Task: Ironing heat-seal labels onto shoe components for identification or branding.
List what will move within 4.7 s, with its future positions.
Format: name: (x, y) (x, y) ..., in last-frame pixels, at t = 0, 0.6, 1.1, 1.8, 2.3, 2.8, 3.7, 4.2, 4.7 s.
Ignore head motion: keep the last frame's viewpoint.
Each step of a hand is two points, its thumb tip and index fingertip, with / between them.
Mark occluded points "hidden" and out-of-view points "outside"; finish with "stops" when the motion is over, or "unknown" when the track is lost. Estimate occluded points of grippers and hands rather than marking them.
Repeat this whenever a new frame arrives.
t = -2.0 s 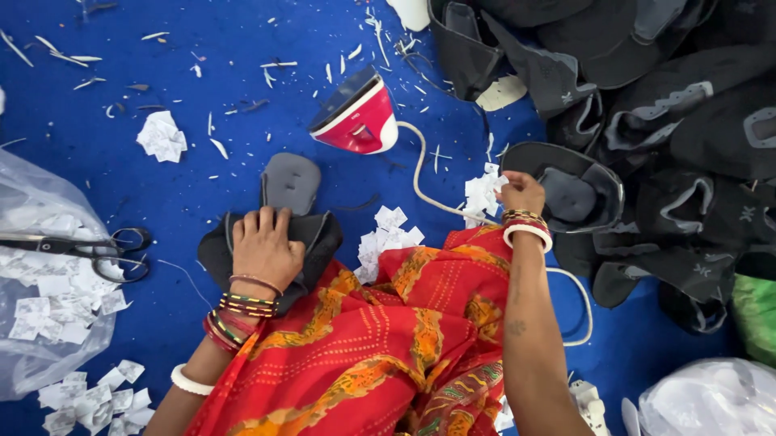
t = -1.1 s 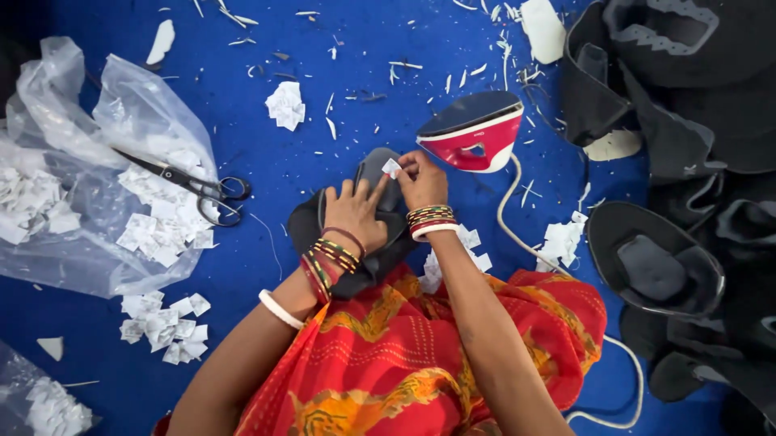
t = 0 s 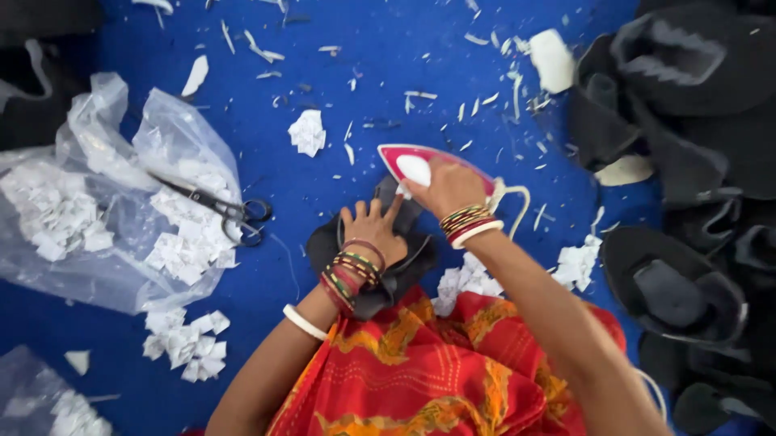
pink and white iron: (436, 176) (418, 172) (420, 190) (419, 179) (492, 154) (492, 146) stops
black shoe upper with grey tongue: (378, 246) (371, 237) (373, 241) (372, 241) (392, 239) (414, 250) hidden hidden hidden
black shoe upper with grey tongue: (674, 287) (674, 287) (674, 287) (674, 287) (674, 287) (674, 287) (645, 299) (480, 261) (339, 289)
small white label: (404, 190) hidden hidden hidden (420, 182) (434, 210) hidden hidden hidden
left hand: (394, 240)/(396, 193) (391, 242)/(389, 216) (389, 237)/(386, 217) (390, 241)/(388, 222) (394, 257)/(393, 209) (388, 250)/(391, 228) (359, 205)/(371, 187) (443, 266)/(442, 206) (345, 248)/(359, 190)
right hand: (405, 176)/(433, 161) (386, 177)/(412, 161) (394, 186)/(416, 167) (394, 175)/(422, 163) (534, 166)/(508, 158) (420, 269)/(435, 234) (687, 345)/(704, 362) (552, 281)/(576, 268) (339, 264)/(336, 243)

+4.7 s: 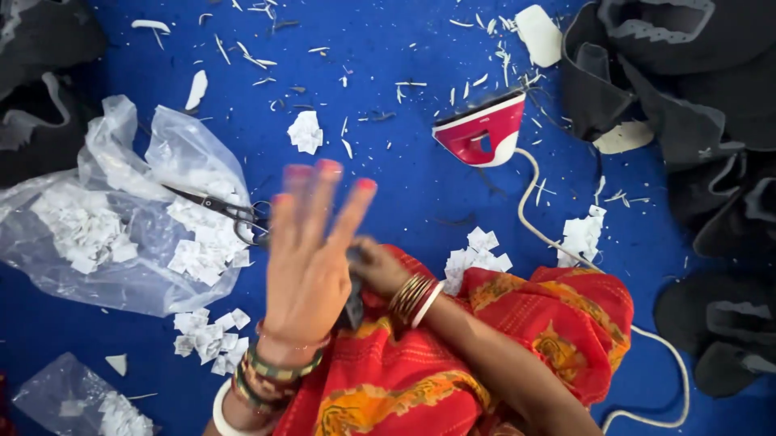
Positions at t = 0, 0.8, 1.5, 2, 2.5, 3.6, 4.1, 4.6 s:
pink and white iron: (484, 130) (484, 130) (484, 130) (484, 130) (484, 130) (448, 145) (423, 166) (426, 174)
black shoe upper with grey tongue: (353, 285) (371, 217) (378, 214) (371, 220) (372, 224) (377, 216) (364, 223) (361, 222)
small white label: hidden hidden hidden (409, 179) (419, 179) (427, 169) hidden hidden
left hand: (341, 245)/(348, 188) (403, 234)/(393, 200) (412, 235)/(405, 202) (413, 240)/(405, 196) (417, 243)/(411, 184) (415, 233)/(406, 196) (411, 234)/(403, 201) (412, 236)/(401, 206)
right hand: (349, 260)/(345, 241) (308, 145)/(301, 126) (230, 249)/(233, 251) (411, 177)/(409, 172) (423, 178)/(427, 173) (418, 147)/(445, 132) (397, 164)/(422, 149) (400, 177)/(428, 161)

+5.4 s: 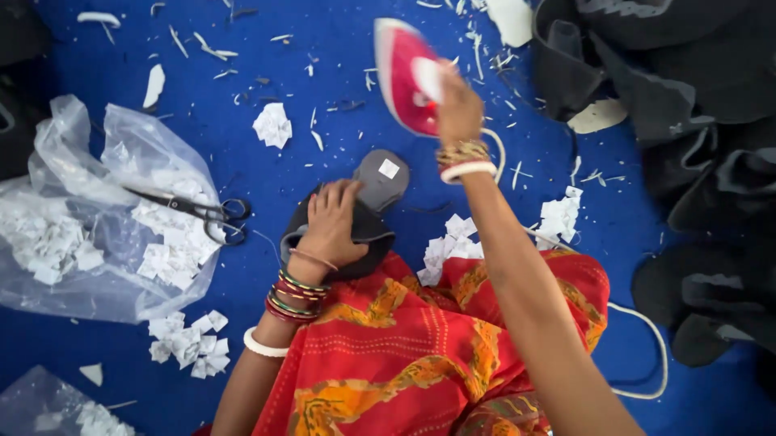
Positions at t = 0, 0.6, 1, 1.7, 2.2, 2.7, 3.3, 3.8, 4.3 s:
pink and white iron: (412, 79) (466, 113) stops
black shoe upper with grey tongue: (349, 220) (351, 246) (362, 125) hidden hidden hidden hidden hidden hidden
black shoe upper with grey tongue: (567, 63) (567, 63) (567, 63) (584, 46) (361, 118) (370, 184) (340, 215) (347, 207) (345, 210)
small white label: (388, 168) (386, 197) hidden hidden hidden hidden hidden hidden hidden
small white label: hidden hidden hidden hidden hidden hidden hidden (584, 200) (591, 217)
left hand: (365, 245)/(359, 184) (351, 232)/(343, 214) (266, 187)/(219, 127) (269, 201)/(266, 166) (287, 186)/(296, 136) (322, 209)/(331, 179) (364, 234)/(380, 206) (372, 227)/(378, 195) (377, 227)/(381, 190)
right hand: (438, 80)/(433, 86) (397, 228)/(404, 200) (359, 90)/(398, 103) (600, 56)/(616, 41) (468, 222)/(462, 216) (354, 229)/(373, 165) (429, 203)/(414, 187) (588, 202)/(593, 193) (598, 222)/(598, 214)

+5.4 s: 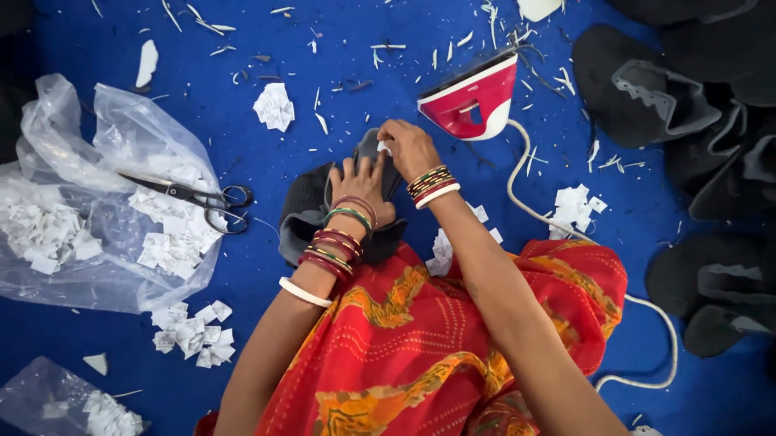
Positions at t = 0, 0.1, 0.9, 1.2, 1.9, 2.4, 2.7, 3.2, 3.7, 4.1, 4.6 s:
pink and white iron: (472, 98) (472, 98) (425, 110) (414, 123) (384, 129) (406, 151) (393, 131) (385, 110) (482, 88) stops
small white label: (383, 147) (381, 147) (384, 145) (383, 141) hidden hidden hidden (377, 145) (395, 136) (375, 175) hidden
left hand: (384, 209)/(378, 148) (384, 209)/(379, 147) (381, 206)/(377, 146) (380, 203)/(374, 149) (374, 214)/(375, 181) (375, 212)/(377, 184) (373, 211)/(374, 182) (372, 212)/(374, 186) (382, 220)/(385, 184) (343, 237)/(356, 214) (192, 210)/(175, 154)
right hand: (386, 140)/(382, 135) (386, 141)/(383, 138) (404, 107)/(432, 92) (380, 130)/(407, 111) (348, 129)/(377, 111) (378, 152)/(406, 131) (366, 138)/(387, 116) (357, 111)/(382, 90) (535, 92)/(506, 86) (383, 255)/(387, 220) unknown

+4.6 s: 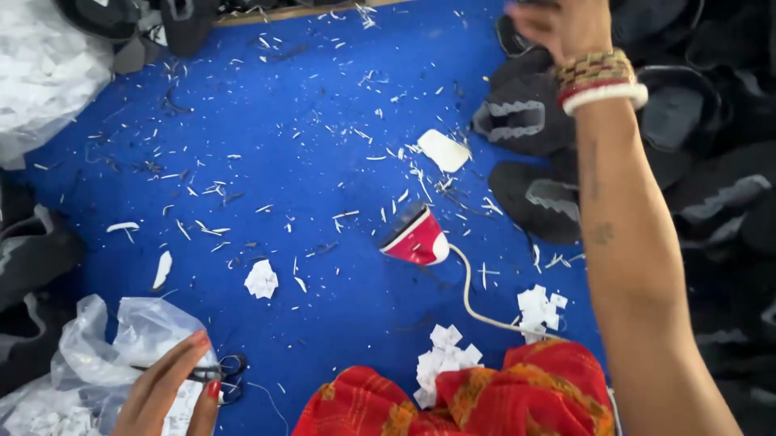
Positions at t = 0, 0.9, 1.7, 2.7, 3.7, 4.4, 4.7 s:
black shoe upper with grey tongue: hidden (333, 203) (297, 373) (377, 342) (370, 358) (368, 351) (367, 358)
small white label: hidden hidden hidden hidden hidden (231, 401) (271, 353)
left hand: (210, 385)/(198, 343) (290, 387)/(277, 312) (226, 373)/(260, 354) (393, 354)/(385, 323) (398, 354)/(388, 324) (395, 353)/(383, 324) (396, 348)/(388, 326)

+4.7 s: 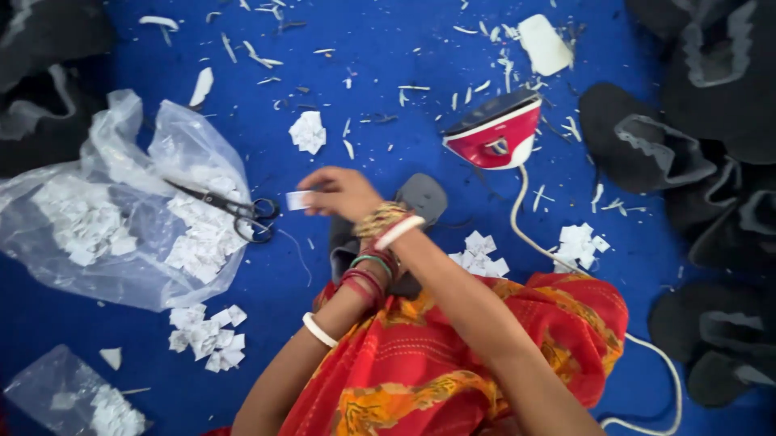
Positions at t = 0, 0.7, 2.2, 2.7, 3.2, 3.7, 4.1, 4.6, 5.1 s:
pink and white iron: (496, 132) (496, 132) (454, 170) (443, 182) (446, 182) (443, 178) (482, 129) (511, 164) (511, 164)
black shoe upper with grey tongue: (386, 236) (386, 246) (388, 244) (387, 244) (387, 244) (390, 246) (399, 246) (428, 260) outside
small white label: (298, 200) (433, 205) (434, 201) hidden hidden hidden (445, 212) (450, 296) hidden
left hand: (417, 236)/(415, 213) (421, 255)/(428, 206) (425, 253)/(416, 232) (425, 253)/(416, 232) (424, 254)/(417, 232) (420, 252)/(394, 200) (378, 224)/(358, 184) (412, 262)/(419, 225) (350, 246)/(368, 221)
right hand: (310, 197)/(307, 191) (438, 206)/(443, 202) (424, 170)/(450, 159) (413, 187)/(439, 175) (418, 184)/(440, 167) (416, 173)/(442, 158) (528, 126)/(500, 131) (488, 243)/(483, 216) outside

